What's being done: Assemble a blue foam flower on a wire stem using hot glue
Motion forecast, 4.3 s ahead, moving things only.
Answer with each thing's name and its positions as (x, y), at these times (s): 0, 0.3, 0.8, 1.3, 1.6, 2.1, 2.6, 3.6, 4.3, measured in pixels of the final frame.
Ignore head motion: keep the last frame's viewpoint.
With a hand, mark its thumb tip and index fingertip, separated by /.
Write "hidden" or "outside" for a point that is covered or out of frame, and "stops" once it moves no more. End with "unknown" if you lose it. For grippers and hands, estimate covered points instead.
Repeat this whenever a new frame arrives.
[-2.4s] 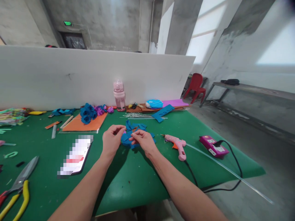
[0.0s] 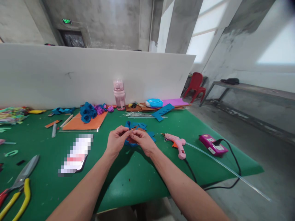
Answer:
left hand: (132, 131)/(132, 133) (131, 131)/(132, 131) (130, 130)/(131, 132) (133, 134)/(135, 135) (131, 135)/(134, 139) (131, 136)/(135, 139) (131, 136)/(134, 139) (131, 133)/(133, 132) (131, 135)/(133, 139)
right hand: (130, 135)/(130, 137) (131, 134)/(130, 136) (133, 131)/(132, 129) (133, 131)/(132, 131) (133, 132)/(131, 131) (133, 132)/(131, 132) (133, 133)/(131, 133) (132, 134)/(129, 126) (132, 133)/(131, 132)

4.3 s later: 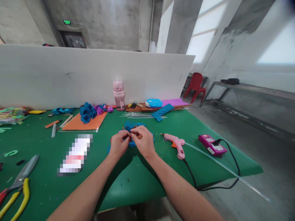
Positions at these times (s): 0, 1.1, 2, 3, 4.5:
wire stem with blue foam bud: (129, 131) (130, 132) (113, 126) (127, 132) (131, 146)
blue foam petal: hidden hidden hidden (131, 138) (136, 158)
left hand: (130, 136)/(132, 140) (132, 137)/(133, 140) (118, 133)/(117, 133) (128, 138)/(128, 142) (136, 154)/(133, 157)
right hand: (131, 133)/(129, 132) (132, 132)/(131, 134) (145, 124)/(140, 124) (144, 125)/(140, 127) (189, 146)/(190, 150)

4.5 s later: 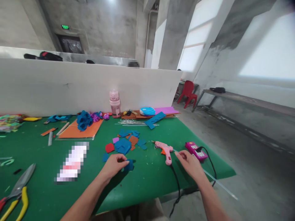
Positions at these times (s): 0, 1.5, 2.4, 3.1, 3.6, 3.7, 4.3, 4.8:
pink hot glue gun: (165, 149) (153, 159) (141, 167) (143, 164) (139, 168) stops
right hand: (175, 153)/(177, 156) (154, 165)/(152, 164) (143, 175)/(141, 176) (143, 173)/(142, 170) (141, 176)/(139, 171) (141, 175)/(139, 171) (140, 176)/(138, 173) (140, 176)/(137, 171)

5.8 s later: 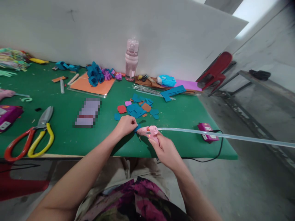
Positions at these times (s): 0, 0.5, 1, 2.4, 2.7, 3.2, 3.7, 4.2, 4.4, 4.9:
pink hot glue gun: (150, 133) (151, 132) (152, 131) (155, 130) (155, 130) (155, 129) (152, 130) (152, 130) (152, 130) (160, 128)
right hand: (152, 139)/(148, 134) (153, 139)/(150, 137) (154, 138)/(150, 135) (157, 137)/(154, 134) (158, 136)/(154, 134) (157, 137)/(154, 133) (154, 138)/(151, 134) (154, 137)/(151, 135) (155, 137)/(151, 135) (161, 134)/(158, 132)

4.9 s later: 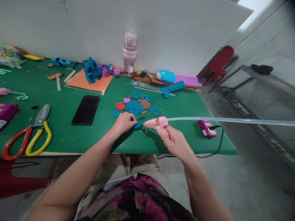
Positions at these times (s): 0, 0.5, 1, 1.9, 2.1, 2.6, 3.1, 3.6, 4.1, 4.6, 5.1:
pink hot glue gun: (159, 124) (176, 120) (175, 119) (178, 120) stops
wire stem with blue foam bud: hidden (135, 114) (141, 94) (139, 84) (141, 88) (144, 94) (139, 95) (139, 93) (144, 96) stops
blue foam petal: (137, 125) (136, 125) (138, 109) (139, 102) (143, 101) (143, 103) (141, 100) (144, 95) (148, 94) stops
left hand: (136, 121)/(134, 124) (136, 121)/(135, 123) (144, 102)/(142, 105) (139, 88)/(138, 92) (142, 93)/(140, 96) (143, 98)/(142, 100) (140, 97)/(139, 98) (140, 97)/(138, 98) (144, 101)/(143, 102) stops
right hand: (159, 131)/(157, 129) (177, 124)/(173, 125) (179, 116)/(181, 122) (149, 96)/(151, 98) (151, 97)/(151, 99) (150, 97)/(150, 99) (143, 99)/(145, 101) (147, 97)/(148, 100) (150, 94)/(150, 98) stops

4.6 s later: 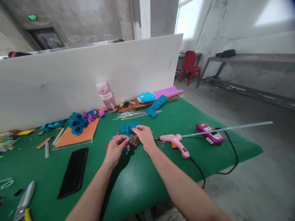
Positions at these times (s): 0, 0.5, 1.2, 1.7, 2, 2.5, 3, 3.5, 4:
wire stem with blue foam bud: (129, 134) (129, 134) (129, 135) (129, 135) (127, 134) (126, 134) (122, 136) stops
blue foam petal: (130, 129) (130, 129) (129, 129) (128, 130) (127, 129) (126, 129) (124, 132) stops
left hand: (130, 139)/(130, 140) (131, 139)/(131, 140) (130, 139)/(131, 140) (130, 139)/(130, 140) (129, 139)/(129, 138) (127, 137)/(127, 136) (122, 136)/(123, 134) (122, 137)/(123, 136) (122, 137)/(122, 137)
right hand: (133, 128)/(135, 133) (133, 129)/(134, 132) (132, 130)/(134, 132) (131, 129)/(134, 133) (127, 135)/(129, 135) (126, 134)/(127, 133) (122, 139)/(124, 134) stops

